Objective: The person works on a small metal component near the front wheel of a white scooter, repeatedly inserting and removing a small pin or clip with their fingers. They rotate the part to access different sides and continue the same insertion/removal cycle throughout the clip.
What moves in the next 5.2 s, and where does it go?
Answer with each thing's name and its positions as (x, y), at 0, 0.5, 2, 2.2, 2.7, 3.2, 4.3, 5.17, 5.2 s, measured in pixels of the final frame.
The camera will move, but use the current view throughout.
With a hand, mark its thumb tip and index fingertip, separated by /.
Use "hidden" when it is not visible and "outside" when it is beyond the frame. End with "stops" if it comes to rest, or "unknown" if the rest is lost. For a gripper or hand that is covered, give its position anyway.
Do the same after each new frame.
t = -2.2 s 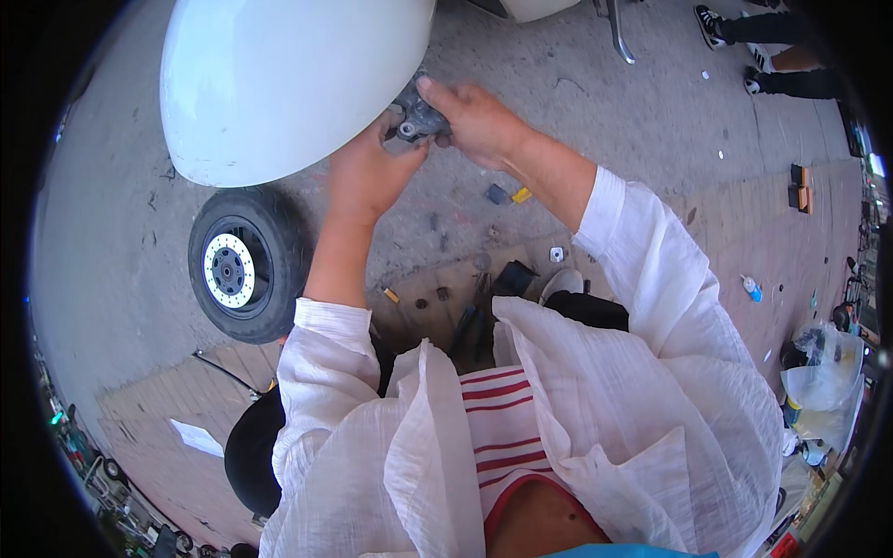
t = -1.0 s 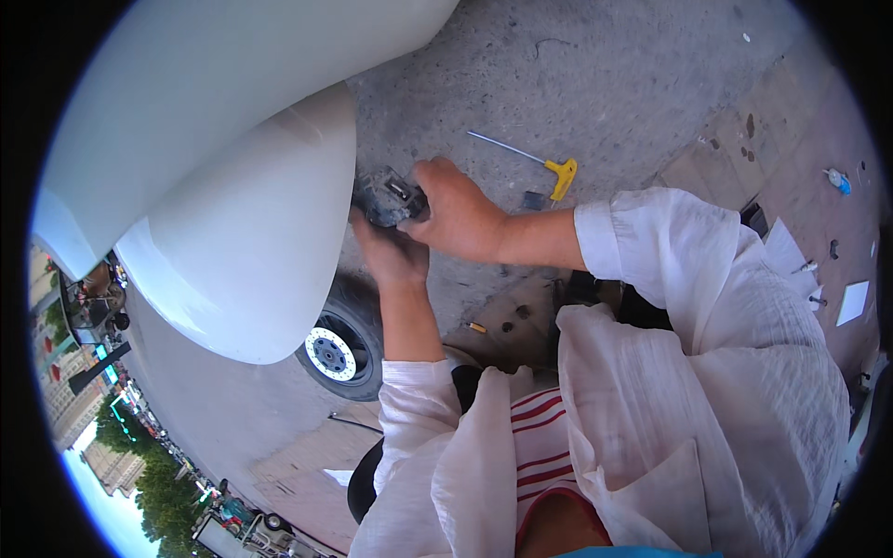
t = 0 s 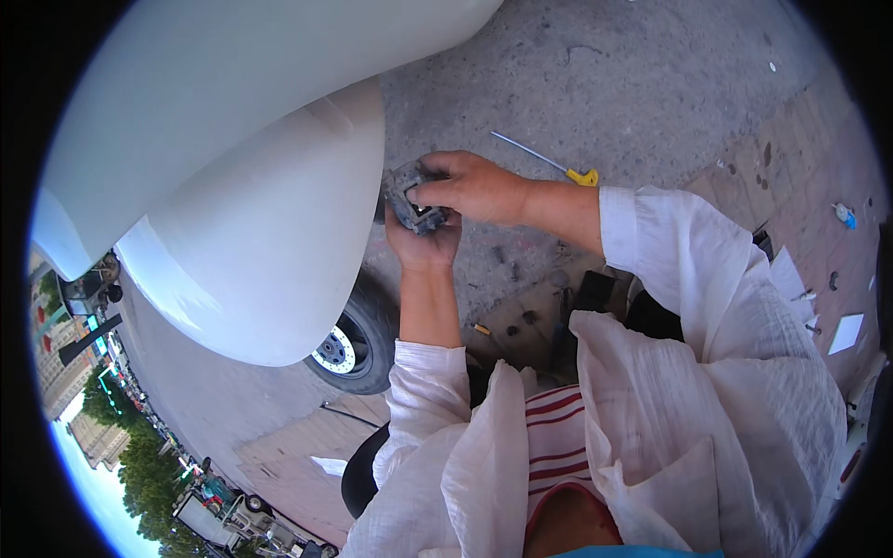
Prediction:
grey metal brake caliper: (416, 198) (414, 199) (412, 204) (409, 206) (407, 207) (404, 218) (425, 198) (433, 183) (433, 183)
left hand: (389, 192)/(411, 173) (389, 195)/(412, 173) (386, 193)/(415, 175) (385, 194)/(415, 174) (384, 196)/(412, 175) (381, 198)/(410, 184) (401, 225)/(414, 189) (451, 214)/(412, 197) (449, 215)/(411, 198)
right hand: (412, 195)/(414, 193) (417, 215)/(410, 194) (427, 200)/(414, 177) (425, 199)/(411, 166) (430, 208)/(415, 165) (444, 218)/(406, 184) (438, 172)/(430, 173) (442, 155)/(432, 166) (441, 156)/(432, 167)

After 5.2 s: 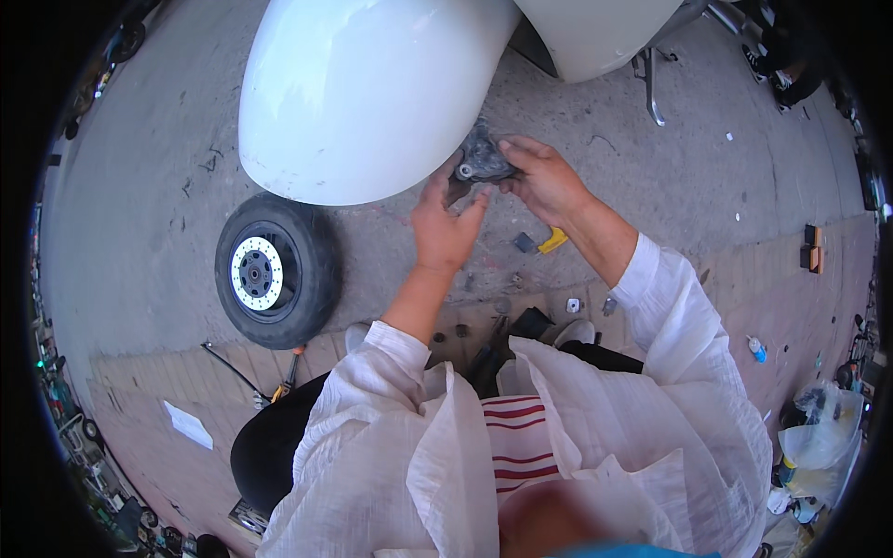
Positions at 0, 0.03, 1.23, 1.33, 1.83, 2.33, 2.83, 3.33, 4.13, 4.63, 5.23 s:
grey metal brake caliper: (483, 158) (483, 158) (455, 162) (457, 161) (458, 163) (451, 163) (444, 166) (444, 164) (472, 150) (483, 138) (470, 156)
left hand: (482, 188)/(458, 159) (481, 188)/(457, 159) (450, 186)/(436, 157) (449, 186)/(436, 157) (454, 187)/(441, 157) (434, 183)/(433, 154) (439, 184)/(439, 155) (446, 183)/(444, 151) (427, 149)/(448, 145) (480, 154)/(469, 128) (455, 145)/(467, 144)
right hand: (505, 142)/(488, 147) (504, 142)/(487, 147) (468, 158)/(472, 179) (469, 158)/(472, 179) (469, 160)/(474, 175) (464, 170)/(470, 160) (467, 165)/(458, 173) (465, 166)/(461, 160) (511, 132)/(484, 136) (507, 122)/(485, 122) (491, 138)/(457, 151)

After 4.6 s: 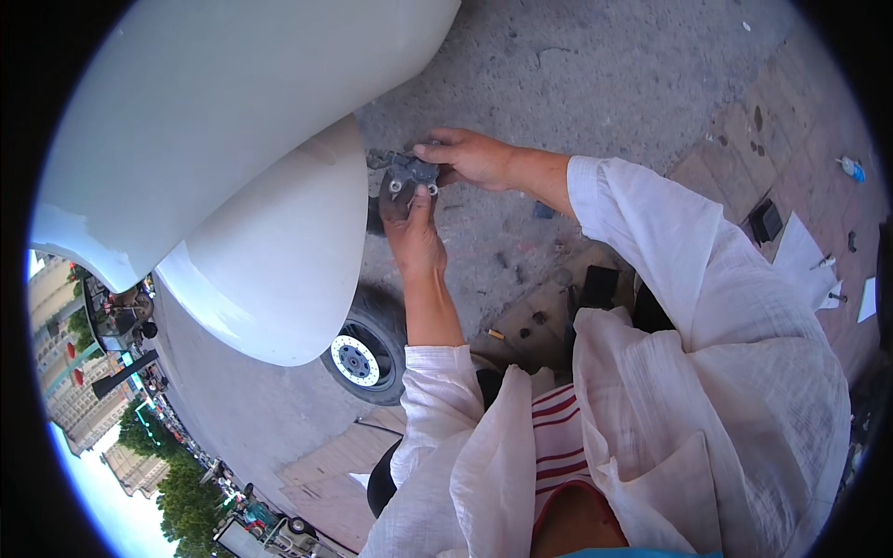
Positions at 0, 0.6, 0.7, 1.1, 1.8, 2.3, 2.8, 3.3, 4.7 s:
grey metal brake caliper: (413, 173) (415, 196) (413, 197) (415, 199) (414, 200) (413, 200) (406, 207) (405, 208) (401, 225)
small dark brake pad: hidden hidden hidden (448, 187) (441, 198) (445, 198) (443, 204) (438, 207) (462, 162)
left hand: (420, 191)/(398, 172) (390, 206)/(406, 188) (388, 206)/(403, 188) (386, 209)/(395, 188) (388, 208)/(401, 187) (389, 209)/(399, 187) (420, 217)/(402, 196) (419, 216)/(394, 203) (369, 236)/(386, 205)
right hand: (415, 146)/(407, 154) (421, 164)/(404, 199) (421, 168)/(406, 204) (439, 205)/(423, 175) (434, 215)/(412, 181) (436, 217)/(413, 182) (439, 221)/(413, 186) (440, 219)/(408, 181) (457, 180)/(443, 169)

